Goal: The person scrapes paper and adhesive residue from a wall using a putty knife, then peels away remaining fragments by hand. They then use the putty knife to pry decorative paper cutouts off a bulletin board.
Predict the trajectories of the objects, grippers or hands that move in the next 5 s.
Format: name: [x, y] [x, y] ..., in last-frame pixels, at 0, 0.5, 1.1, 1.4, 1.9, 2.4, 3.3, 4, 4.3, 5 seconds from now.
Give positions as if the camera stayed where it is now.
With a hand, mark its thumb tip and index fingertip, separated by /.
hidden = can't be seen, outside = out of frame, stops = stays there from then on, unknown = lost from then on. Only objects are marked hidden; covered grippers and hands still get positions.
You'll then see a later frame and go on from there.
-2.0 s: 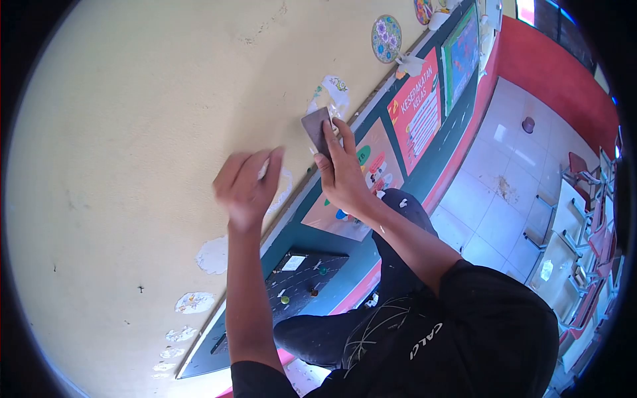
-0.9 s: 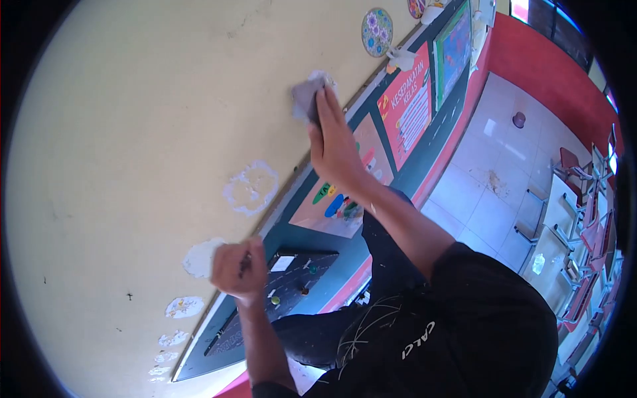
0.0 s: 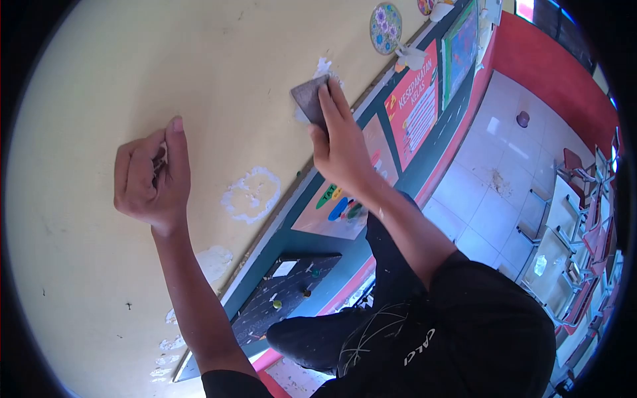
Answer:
metal putty knife: [316, 108] [310, 129] [304, 135] [305, 128] [303, 110] [300, 114] [303, 131] [321, 117] [311, 128] [345, 106]
right hand: [316, 134]/[324, 97] [317, 134]/[324, 98] [313, 140]/[318, 104] [310, 137]/[316, 100] [309, 120]/[317, 83] [305, 129]/[316, 91] [302, 152]/[313, 112] [324, 131]/[337, 99] [310, 148]/[320, 111] [327, 133]/[339, 101]

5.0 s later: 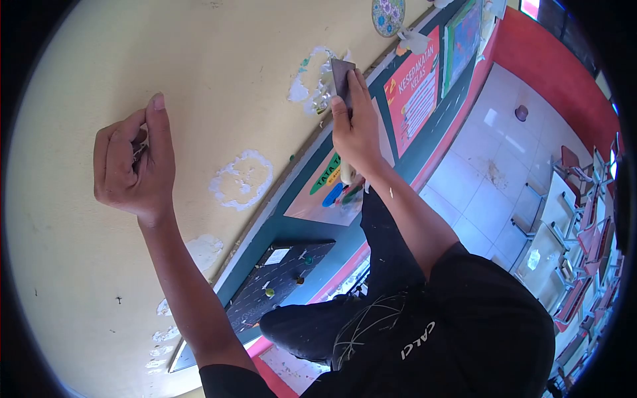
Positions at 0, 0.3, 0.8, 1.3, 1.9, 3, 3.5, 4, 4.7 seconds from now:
metal putty knife: [343, 88] [315, 108] [379, 59] [374, 49] [367, 53] hidden hidden hidden [308, 150]
right hand: [323, 115]/[336, 81] [319, 124]/[329, 87] [370, 65]/[387, 41] [353, 59]/[369, 43] [347, 72]/[357, 55] unknown

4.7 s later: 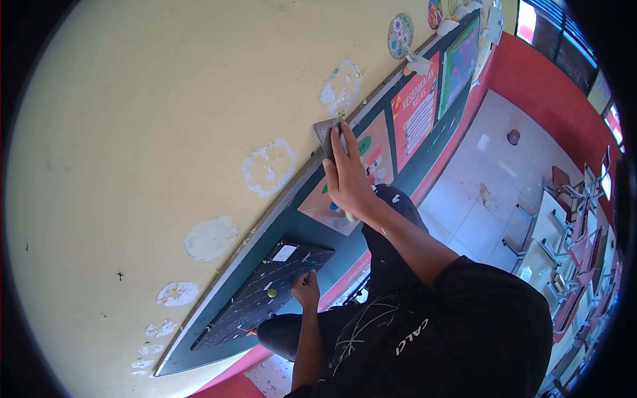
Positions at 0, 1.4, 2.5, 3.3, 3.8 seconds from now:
metal putty knife: [330, 145] [337, 145] [395, 100] [385, 76] [380, 77]
left hand: [316, 273]/[314, 278] [326, 271]/[322, 276] outside [288, 346]/[298, 346] [294, 305]/[297, 303]
right hand: [327, 162]/[334, 131] [332, 146]/[341, 122] [388, 88]/[394, 74] [373, 76]/[387, 71] [361, 75]/[385, 75]

